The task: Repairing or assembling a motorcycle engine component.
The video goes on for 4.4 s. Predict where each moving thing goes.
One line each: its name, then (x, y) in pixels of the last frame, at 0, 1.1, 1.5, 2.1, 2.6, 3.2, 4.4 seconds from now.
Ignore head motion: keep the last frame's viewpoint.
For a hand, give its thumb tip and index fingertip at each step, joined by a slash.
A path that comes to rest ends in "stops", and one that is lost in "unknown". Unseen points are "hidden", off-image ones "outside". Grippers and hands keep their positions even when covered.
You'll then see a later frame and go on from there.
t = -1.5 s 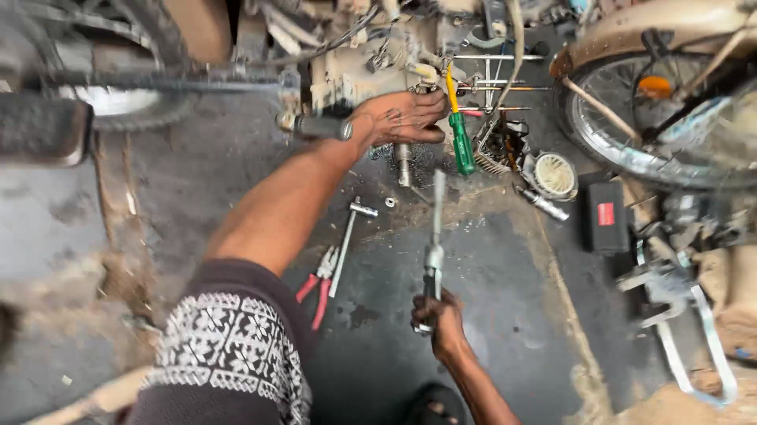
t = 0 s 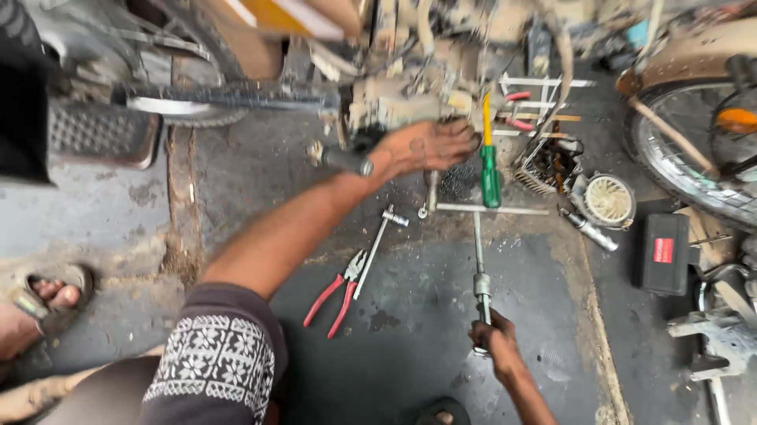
silver two-jaw puller: (481, 284) (503, 278) (498, 261) (497, 267) (501, 263) (502, 266) (510, 265)
rusty round clutch rotor: (455, 136) (436, 139) (440, 147) (443, 145) (441, 139) stops
left hand: (444, 122)/(468, 122) (447, 134)/(449, 140) (454, 137)/(457, 148) (459, 138)/(459, 139) (449, 136)/(452, 142) (422, 130)/(456, 147) (414, 126)/(457, 148)
right hand: (478, 329)/(476, 312) (467, 297)/(481, 279) (470, 283)/(464, 288) (467, 309)/(465, 299) (473, 311)/(469, 300) (475, 315)/(472, 296) (479, 313)/(473, 299)

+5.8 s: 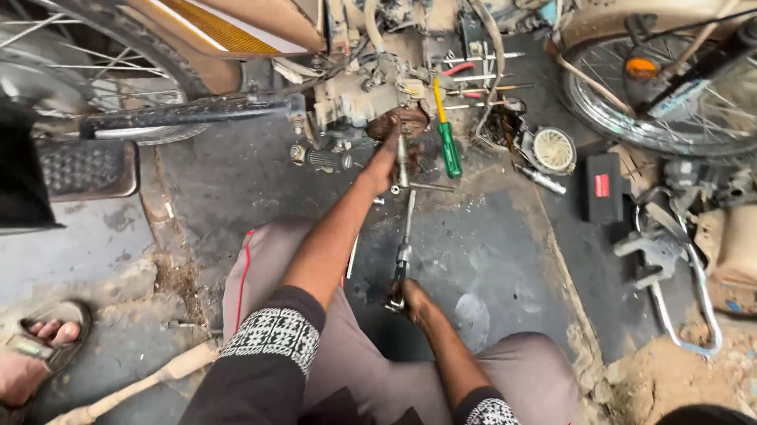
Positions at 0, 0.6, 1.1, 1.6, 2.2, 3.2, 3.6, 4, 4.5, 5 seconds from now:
silver two-jaw puller: (403, 254) (401, 258) (392, 248) (397, 262) (422, 211) (385, 204) (395, 192) (398, 196) (334, 173) (320, 173)
rusty round clutch rotor: (400, 123) (421, 129) (416, 135) (401, 130) stops
left hand: (396, 125)/(413, 139) (403, 140)/(429, 130) (387, 136)/(425, 127) (384, 266)/(408, 240) (422, 217)/(415, 213) (388, 146)/(387, 151) (393, 128)/(402, 139) (408, 129)/(417, 131) (374, 153)/(362, 140) (379, 153)/(377, 136)
right hand: (395, 284)/(392, 284) (388, 280)/(385, 284) (376, 268)/(373, 270) (400, 267)/(394, 271) (418, 222)/(414, 212) (400, 199)/(377, 203) (411, 192)/(397, 187) (410, 195)/(395, 191) (308, 184)/(302, 178) (311, 166)/(294, 165)

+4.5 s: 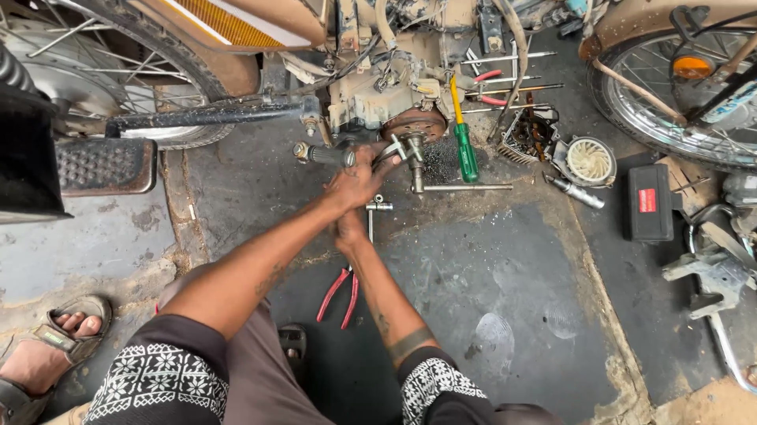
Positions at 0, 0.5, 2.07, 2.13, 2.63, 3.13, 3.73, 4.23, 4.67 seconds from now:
silver two-jaw puller: (358, 179) (345, 179) (343, 210) (341, 211) (370, 204) (517, 61) (336, 103) (350, 143) (350, 147)
left hand: (398, 159)/(387, 146) (404, 160)/(403, 142) (377, 169)/(371, 165) (375, 170)/(371, 169) (438, 227)/(438, 180) (605, 107)/(670, 49) (403, 104)/(407, 59) (389, 146)/(406, 115) (395, 150)/(395, 118)
right hand: (332, 191)/(328, 184) (337, 172)/(320, 171) (337, 198)/(354, 196) (347, 205)/(350, 194) (361, 241)/(373, 199) (460, 84)/(474, 38) (343, 108)/(342, 94) (344, 137)/(353, 128) (374, 158)/(385, 133)

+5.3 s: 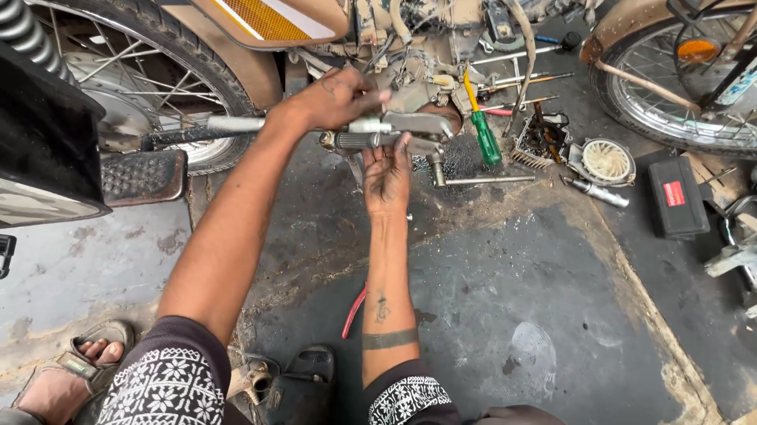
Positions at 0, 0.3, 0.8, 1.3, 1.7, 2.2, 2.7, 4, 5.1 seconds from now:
silver two-jaw puller: (364, 125) (343, 121) (357, 118) (354, 115) (356, 109) (370, 108) (376, 120) stops
left hand: (381, 108)/(375, 104) (364, 121)/(352, 100) (385, 129)/(394, 109) (378, 123)/(396, 111) (390, 126)/(401, 109) (408, 132)/(419, 109) (408, 135)/(425, 115) (378, 135)/(382, 108) (414, 134)/(418, 116)
right hand: (409, 138)/(397, 128) (395, 134)/(384, 129) (402, 136)/(392, 132) (398, 135)/(387, 131) (400, 145)/(395, 139) (417, 147)/(412, 144) (419, 145)/(425, 148) (438, 132)/(407, 135) (442, 130)/(410, 135)

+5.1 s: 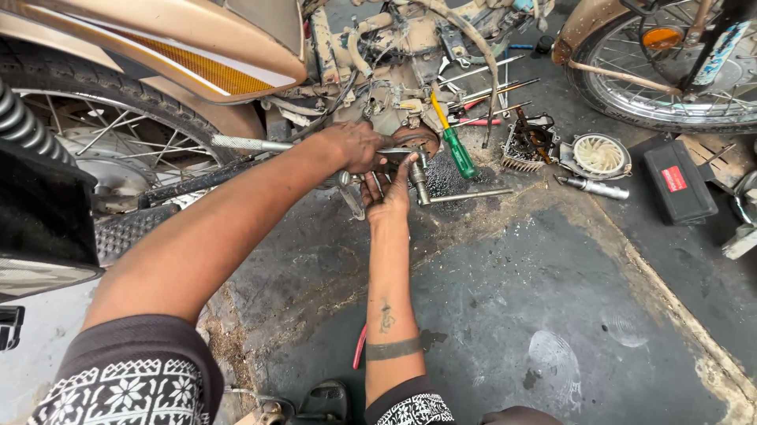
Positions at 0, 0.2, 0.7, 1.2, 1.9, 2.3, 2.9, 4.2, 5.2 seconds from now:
silver two-jaw puller: (351, 153) (353, 150) (343, 164) (340, 165) (342, 168) (339, 164) (334, 167) (333, 173) (347, 168)
left hand: (385, 163)/(390, 144) (379, 157)/(393, 139) (359, 165)/(353, 143) (352, 178)/(366, 135) (368, 185)/(374, 136) (355, 164)/(360, 125) (355, 180)/(339, 149) (352, 195)/(369, 146) (354, 172)/(396, 151)
right hand: (414, 155)/(388, 163) (412, 157)/(387, 163) (401, 153)/(386, 166) (393, 156)/(383, 172) (400, 160)/(387, 178) (394, 160)/(376, 174) (396, 161)/(376, 164) (394, 168)/(376, 184) (394, 265)/(384, 248)

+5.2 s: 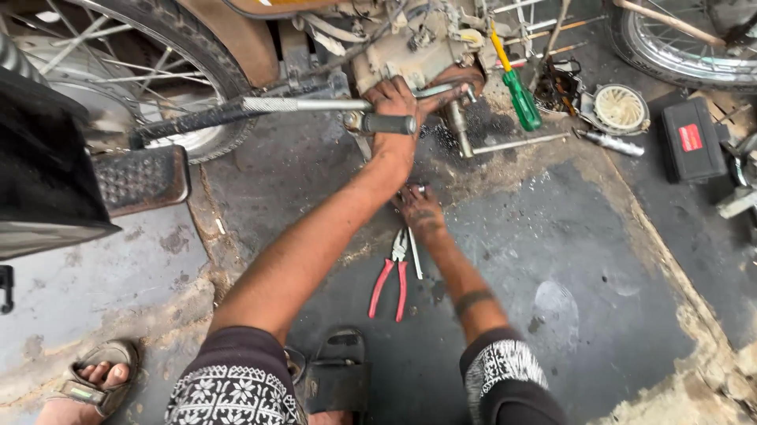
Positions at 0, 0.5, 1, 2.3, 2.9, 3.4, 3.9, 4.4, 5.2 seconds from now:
silver two-jaw puller: (384, 104) (387, 108) (384, 107) (383, 108) (382, 107) (376, 114) (380, 106) (384, 110) (400, 94)
chrome sliding T-handle wrench: (412, 240) (428, 251) (444, 262) (620, 170) outside (591, 190) (577, 188) outside (469, 263)
left hand: (393, 109)/(441, 88) (400, 108)/(459, 89) (404, 103)/(467, 86) (399, 112)/(442, 95) (392, 116)/(435, 98) (383, 120)/(417, 99) (395, 122)/(417, 100) (403, 111)/(445, 93) (422, 98)/(451, 70)
right hand: (411, 210)/(399, 193) (440, 225)/(438, 219) (468, 250)/(474, 245) (574, 196)/(571, 204) (617, 190)/(606, 189) (582, 216)/(572, 219) (513, 235)/(509, 242) (741, 228)/(733, 238) (457, 36)/(441, 31)

